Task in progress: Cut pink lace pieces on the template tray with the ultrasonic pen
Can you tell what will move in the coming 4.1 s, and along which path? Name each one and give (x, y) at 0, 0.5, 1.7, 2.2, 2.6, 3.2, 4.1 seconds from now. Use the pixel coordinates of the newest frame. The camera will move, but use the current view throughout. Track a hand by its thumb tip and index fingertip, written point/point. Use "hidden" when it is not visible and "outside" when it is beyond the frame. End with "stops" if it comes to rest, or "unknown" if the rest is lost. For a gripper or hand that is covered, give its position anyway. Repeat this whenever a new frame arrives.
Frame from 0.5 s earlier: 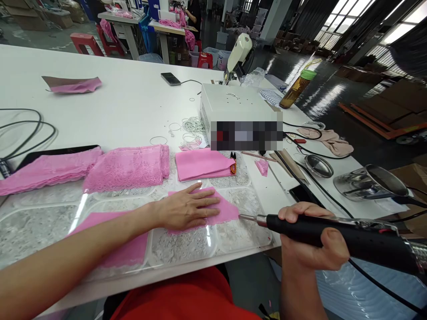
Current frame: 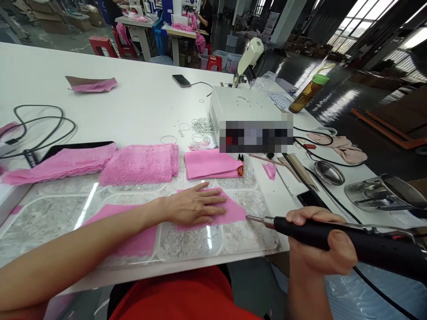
black ultrasonic cutting pen: (344, 238) hidden (283, 243) (233, 246) (229, 243) (220, 247) (190, 271)
left hand: (213, 221)/(228, 213) (188, 222)/(199, 211) (198, 219)/(209, 210) (193, 222)/(204, 212) (193, 222)/(204, 211) (188, 223)/(200, 214) (124, 271)/(144, 259)

